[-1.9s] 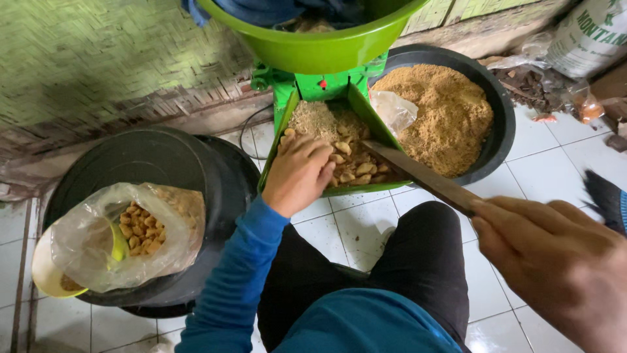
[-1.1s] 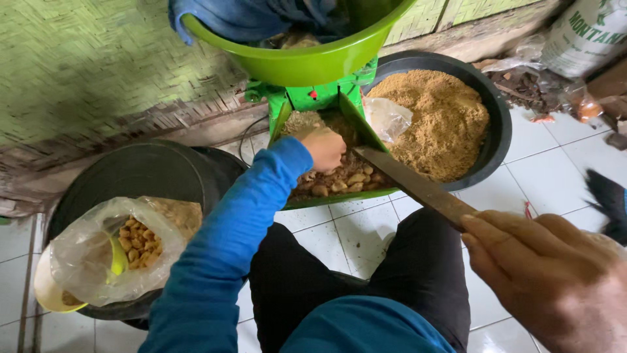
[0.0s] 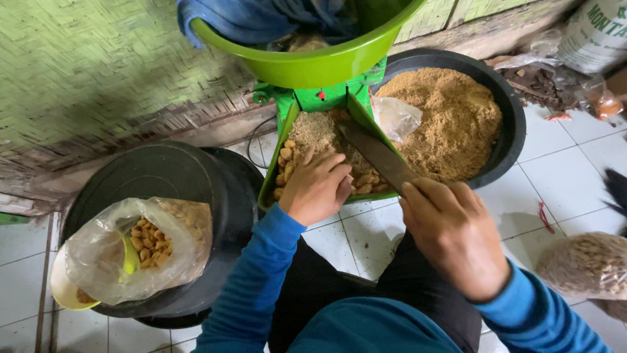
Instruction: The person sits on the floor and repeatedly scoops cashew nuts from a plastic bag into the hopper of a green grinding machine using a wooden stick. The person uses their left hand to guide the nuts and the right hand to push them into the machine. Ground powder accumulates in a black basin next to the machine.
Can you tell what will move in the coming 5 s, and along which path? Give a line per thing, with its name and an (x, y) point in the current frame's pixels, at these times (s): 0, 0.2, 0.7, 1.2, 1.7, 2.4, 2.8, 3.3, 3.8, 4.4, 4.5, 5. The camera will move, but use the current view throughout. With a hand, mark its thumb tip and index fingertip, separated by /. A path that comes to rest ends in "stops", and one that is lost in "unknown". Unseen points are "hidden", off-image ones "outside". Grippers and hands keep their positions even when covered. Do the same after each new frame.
flat wooden stick: (380, 159) (371, 152) (360, 143) (354, 139) (352, 141) (354, 139) (371, 152) (363, 145) (351, 138) (393, 160) (410, 168) (373, 155)
right hand: (405, 206)/(405, 185) (392, 197)/(391, 176) (374, 182)/(375, 167) (364, 170)/(368, 157) (364, 174)/(367, 164) (365, 171)/(366, 160) (389, 190)/(392, 176) (380, 185)/(382, 174) (364, 169)/(369, 168) (438, 196)/(438, 180) (465, 208)/(465, 191) (402, 196)/(401, 180)

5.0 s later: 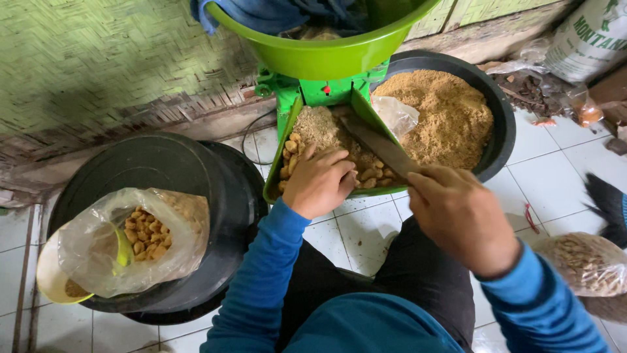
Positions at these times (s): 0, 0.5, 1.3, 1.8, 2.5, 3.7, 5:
flat wooden stick: (382, 149) (360, 133) (388, 139) (457, 178) (424, 163) (359, 132) (422, 156)
right hand: (410, 190)/(410, 174) (372, 167)/(372, 158) (427, 170)/(425, 160) (539, 179)/(525, 172) (486, 210)/(486, 191) (372, 167)/(374, 160) (485, 196)/(485, 183)

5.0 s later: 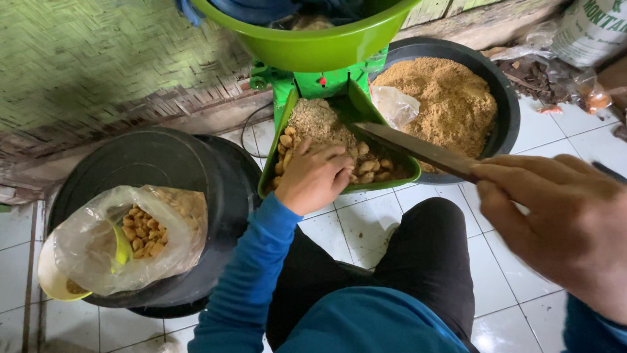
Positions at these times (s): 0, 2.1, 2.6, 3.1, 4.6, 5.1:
flat wooden stick: (419, 150) (457, 165) (417, 156) (401, 151) (349, 125) (370, 140)
left hand: (348, 172)/(349, 163) (168, 217)/(149, 207) (167, 222)/(155, 212) (144, 207)/(143, 211) (154, 220)/(151, 222) (164, 224)/(156, 220)
right hand: (485, 191)/(485, 178) (526, 198)/(520, 187) (489, 187)/(490, 174) (467, 175)/(470, 165) (362, 157)/(364, 155) (405, 179)/(406, 167)

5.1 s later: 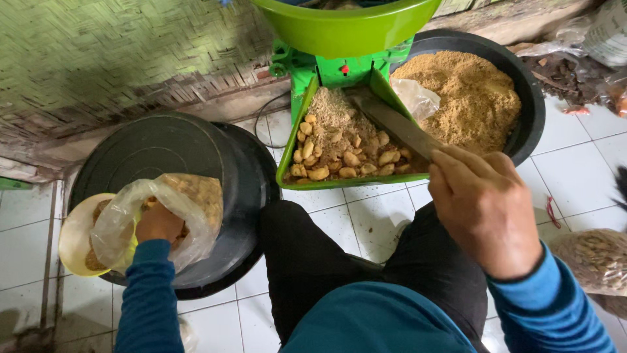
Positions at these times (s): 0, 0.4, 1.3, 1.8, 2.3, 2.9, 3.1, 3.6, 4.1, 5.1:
flat wooden stick: (400, 126) (385, 113) (394, 119) (406, 124) (392, 127) (458, 160) (459, 154) (434, 135) (399, 123) (375, 111)
handful of cashew nuts: hidden hidden (146, 209) (220, 137) (284, 121) (335, 108) (349, 104) (332, 111) stops
left hand: (181, 207)/(172, 202) (181, 207)/(173, 202) (148, 204)/(143, 204) (233, 133)/(228, 130) (331, 83)/(324, 84) (357, 89)/(349, 91) (352, 97)/(345, 101) (345, 126)/(331, 129) (344, 113)/(334, 108) (328, 140)/(323, 119)
right hand: (434, 168)/(436, 156) (427, 142)/(429, 134) (426, 156)/(429, 146) (442, 164)/(444, 153) (429, 184)/(416, 159) (527, 222)/(527, 195) (529, 220)/(530, 191) (479, 190)/(479, 165) (417, 167)/(416, 145) (388, 150)/(388, 138)

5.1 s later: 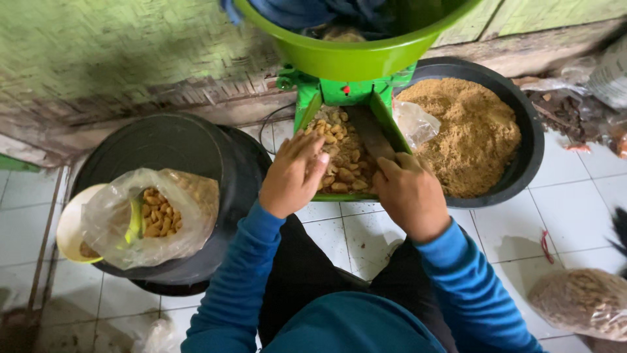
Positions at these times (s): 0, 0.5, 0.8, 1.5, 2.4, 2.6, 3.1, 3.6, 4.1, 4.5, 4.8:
flat wooden stick: (371, 134) (393, 141) (394, 155) (401, 163) (380, 153) (377, 144) (374, 138) (374, 137) (379, 141) (419, 162) (425, 175)
left hand: (324, 157)/(321, 137) (330, 163)/(325, 141) (332, 167)/(327, 144) (334, 171)/(331, 147) stops
right hand: (380, 172)/(382, 161) (439, 189)/(443, 180) (442, 202)/(449, 189) (439, 212)/(447, 200) (401, 201)/(407, 182) (393, 191)/(398, 170) (385, 177)/(388, 165) (383, 174)/(386, 161) (396, 181)/(396, 166) (477, 218)/(485, 200) (472, 218)/(480, 204)

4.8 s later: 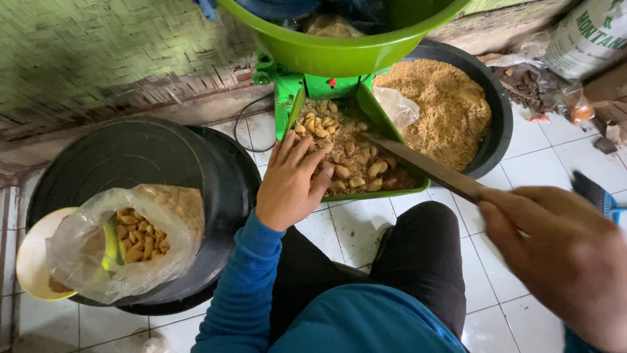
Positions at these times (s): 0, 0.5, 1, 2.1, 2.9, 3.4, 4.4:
flat wooden stick: (429, 168) (395, 148) (378, 141) (432, 171) (442, 190) (423, 178) (398, 149)
left hand: (329, 171)/(325, 145) (328, 171)/(325, 146) (328, 170)/(326, 145) (334, 127)/(323, 132) (327, 184)/(330, 165) (340, 120)/(340, 113) (316, 110)/(328, 103)
right hand: (483, 208)/(488, 193) (427, 201)/(430, 181) (397, 188)/(399, 176) (465, 212)/(479, 195) (483, 245)/(497, 231) (458, 230)/(470, 215) (415, 201)/(421, 183)

